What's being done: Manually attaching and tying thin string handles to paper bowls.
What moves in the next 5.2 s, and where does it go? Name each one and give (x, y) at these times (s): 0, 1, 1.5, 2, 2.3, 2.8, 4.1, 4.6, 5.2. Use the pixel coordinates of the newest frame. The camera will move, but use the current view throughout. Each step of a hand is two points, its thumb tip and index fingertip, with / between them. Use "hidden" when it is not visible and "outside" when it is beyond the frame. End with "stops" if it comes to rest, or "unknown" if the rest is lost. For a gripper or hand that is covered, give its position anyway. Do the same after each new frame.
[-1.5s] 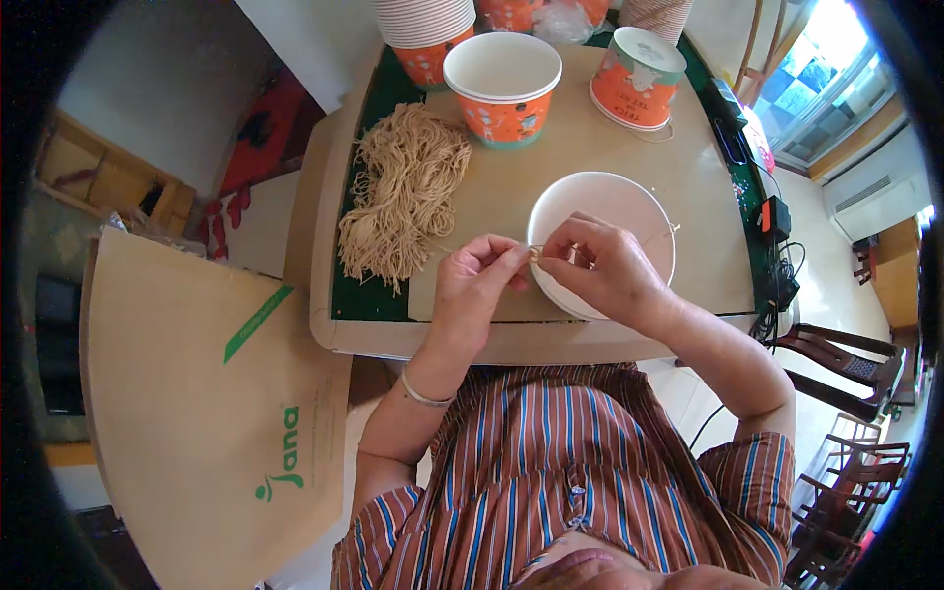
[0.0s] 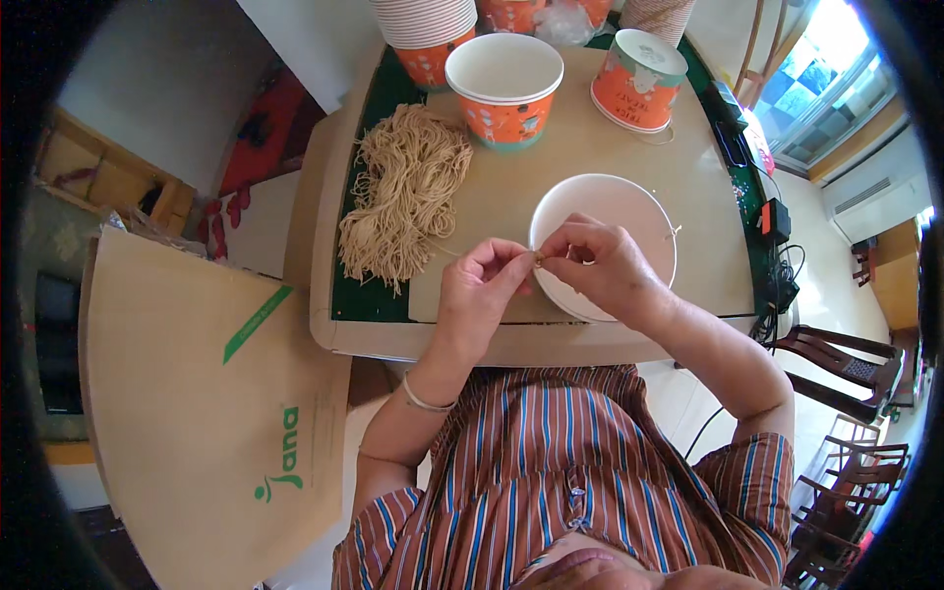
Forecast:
thin beige string handle: (552, 258) (545, 254) (542, 259) (534, 255) (536, 252) stops
left hand: (528, 257)/(530, 257) (532, 263)/(528, 254) (530, 273)/(535, 259) (517, 260)/(517, 251) (520, 255)/(521, 248) (527, 251)/(525, 247) (528, 258)/(527, 237) (535, 256)/(531, 242) (537, 256)/(531, 248)
right hand: (549, 264)/(546, 258) (547, 261)/(545, 260) (543, 248)/(551, 277) (540, 254)/(541, 268) (545, 257)/(543, 261) (548, 241)/(545, 241) (539, 246)/(538, 243) stops

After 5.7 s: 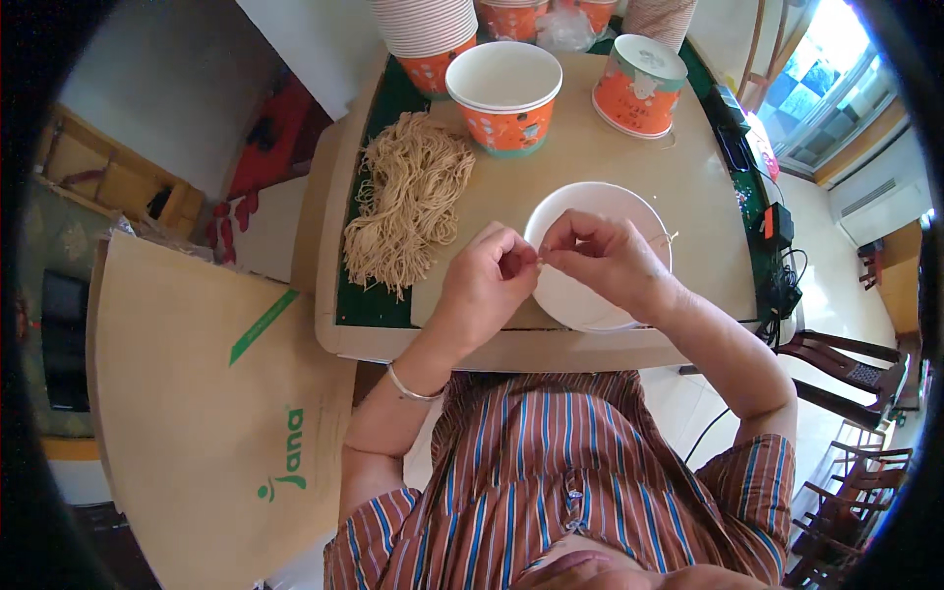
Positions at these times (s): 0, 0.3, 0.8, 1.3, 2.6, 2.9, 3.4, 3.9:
thin beige string handle: (540, 261) (538, 261) (538, 262) (537, 256) (539, 259) (544, 259) (547, 264) (559, 255)
left hand: (534, 265)/(526, 256) (532, 270)/(524, 257) (545, 270)/(535, 257) (525, 264)/(515, 257) (505, 260)/(516, 239) (526, 264)/(542, 242) (533, 269)/(552, 270) (539, 270)/(544, 266)
right hand: (548, 257)/(546, 254) (548, 257)/(544, 256) (547, 258)/(545, 256) (550, 258)/(547, 256) (554, 259)/(553, 249) (563, 262)/(562, 251) (562, 263)/(557, 253) (562, 262)/(561, 241)

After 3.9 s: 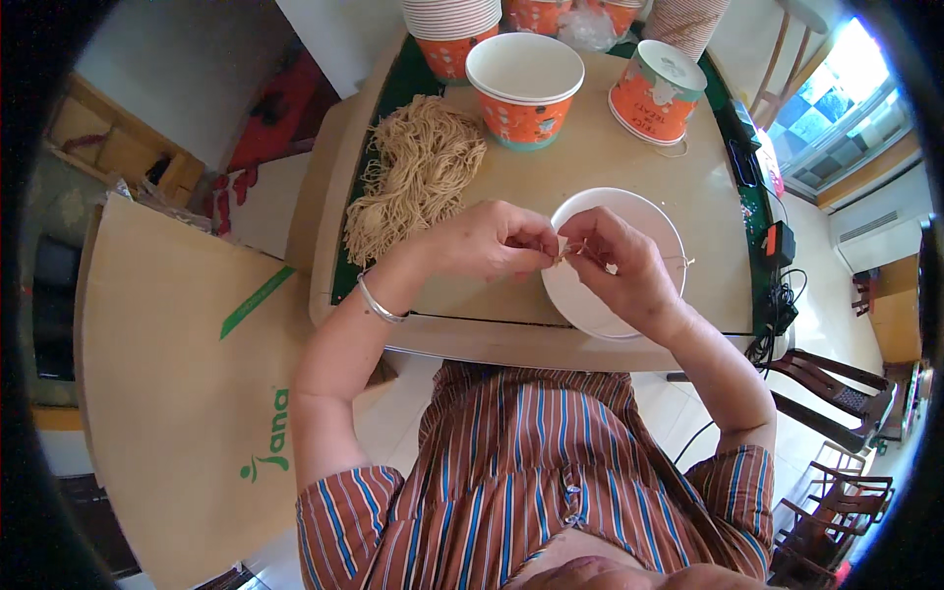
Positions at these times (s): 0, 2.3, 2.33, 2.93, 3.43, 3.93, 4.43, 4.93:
left hand: (546, 266)/(551, 262) (558, 247)/(557, 235) (557, 247)/(557, 234) (561, 259)/(567, 251) (551, 245)/(557, 234) (556, 255)/(565, 235) (572, 264)/(579, 250) (560, 259)/(571, 238)
right hand: (571, 260)/(572, 238) (581, 263)/(575, 278) (581, 261)/(576, 277) (579, 261)/(574, 277) (582, 254)/(579, 270) (587, 242)/(576, 237) (596, 244)/(578, 236) (607, 247)/(582, 234)

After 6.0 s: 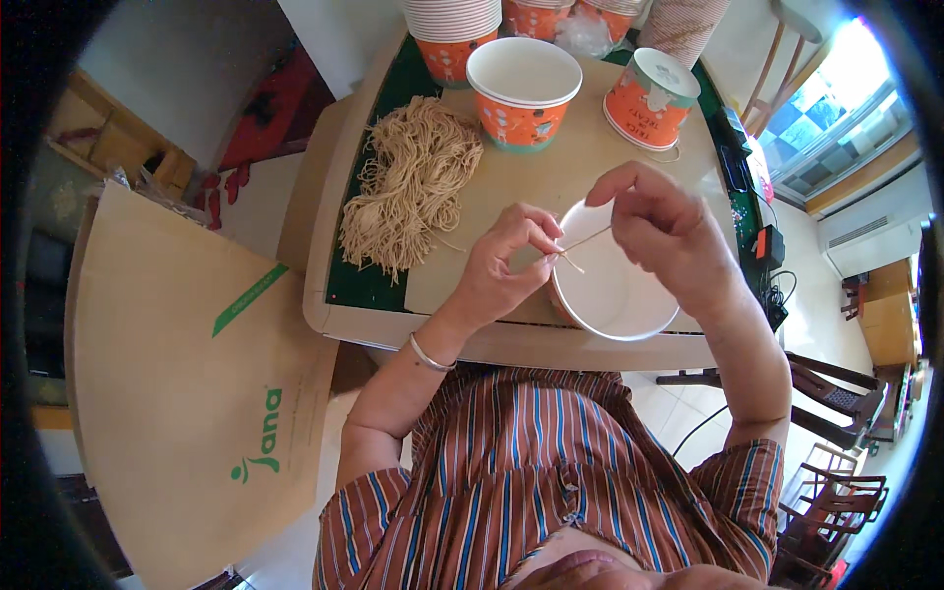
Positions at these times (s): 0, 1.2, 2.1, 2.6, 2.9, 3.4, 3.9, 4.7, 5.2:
orange paper bowl with white inside: (615, 268) (616, 287) (630, 293) (629, 264) (633, 255) (634, 258) (629, 267) (629, 265) (633, 273)
thin beige string handle: (588, 237) (601, 246) (613, 246) (611, 231) (609, 229) (617, 224) (620, 200) (688, 243) (672, 218)
left hand: (553, 263)/(549, 257) (553, 267)/(557, 248) (556, 273)/(538, 267) (549, 263)/(543, 253) (531, 254)/(540, 226) (561, 258)/(558, 249) (563, 244)/(554, 240) (583, 217)/(574, 204) (583, 223)/(575, 217)
right hand: (622, 228)/(598, 210) (640, 236)/(621, 228) (664, 225)/(645, 217) (660, 214)/(650, 208) (643, 208)/(631, 203) (660, 202)/(648, 192) (647, 179)/(640, 177) (644, 187)/(638, 182) (674, 232)/(680, 228)

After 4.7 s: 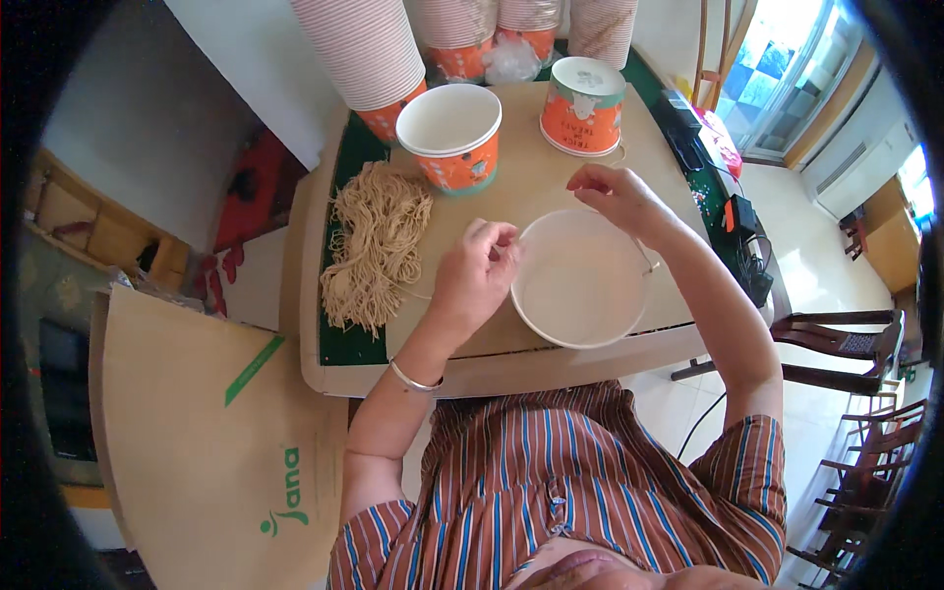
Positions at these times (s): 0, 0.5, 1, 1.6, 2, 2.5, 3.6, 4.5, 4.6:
orange paper bowl with white inside: (580, 277) (585, 285) (606, 241) (657, 33) (609, 38) (587, 57) (588, 94) stops
thin beige string handle: (634, 240) (611, 221) hidden hidden hidden hidden hidden hidden hidden
left hand: (519, 245)/(510, 235) (523, 250)/(516, 246) (543, 211)/(534, 204) (587, 49)/(582, 35) (561, 56)/(560, 54) (544, 81)/(546, 80) (546, 111)/(543, 110) (558, 132)/(549, 122) (558, 132)/(549, 122)
right hand: (579, 198)/(574, 195) (619, 233)/(626, 227) (655, 204)/(671, 198) (666, 99)/(662, 82) (612, 93)/(605, 81) (593, 116)/(586, 103) (596, 72)/(615, 39) (600, 90)/(592, 41) (600, 91)/(591, 41)

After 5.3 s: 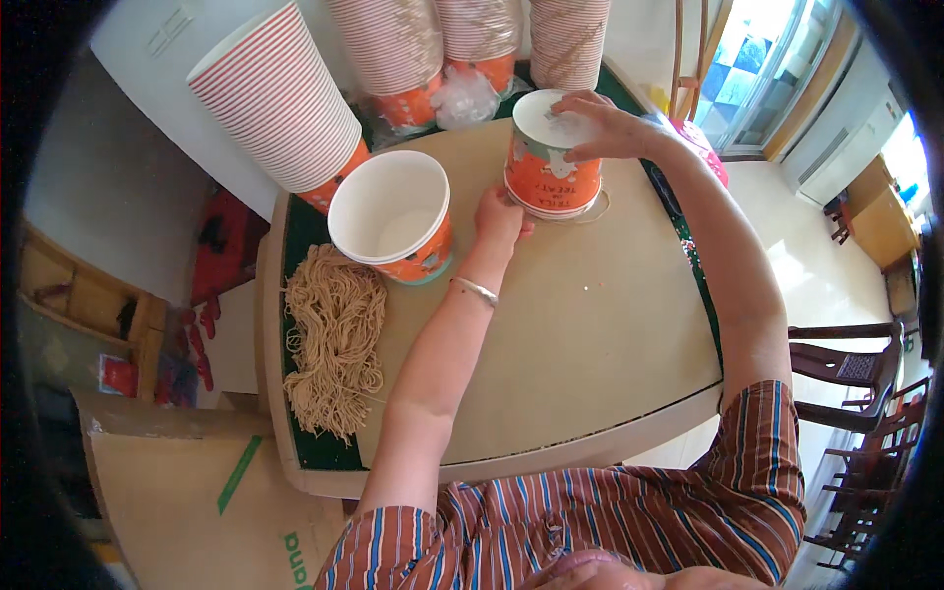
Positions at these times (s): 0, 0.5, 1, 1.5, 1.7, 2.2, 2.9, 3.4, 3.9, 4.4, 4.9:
orange paper bowl with white inside: (391, 214) (391, 214) (391, 214) (391, 214) (391, 214) (391, 214) (394, 211) (400, 210) (402, 223) (413, 223) (429, 223)
orange paper bowl with white inside: (417, 263) (417, 263) (417, 263) (417, 263) (417, 263) (417, 263) (417, 263) (405, 268) (411, 286) (409, 289) (432, 287)
left hand: (522, 209)/(512, 189) (515, 238)/(516, 234) (507, 315)/(511, 310) (487, 397)/(492, 390) (483, 408)/(487, 401) (468, 411)/(470, 403) (380, 314)/(376, 299) (379, 281)/(374, 262) (381, 295)/(379, 275) (354, 210)/(336, 210) (360, 223)/(354, 233)
right hand: (574, 161)/(552, 108) (568, 164)/(550, 118) (590, 114)/(599, 93) (591, 245)/(579, 222) (588, 237)/(578, 209) (566, 248)/(561, 235) (411, 247)/(400, 239) (416, 256)/(409, 250) (411, 278)/(405, 268) (412, 290)/(400, 279) (462, 198)/(477, 177)

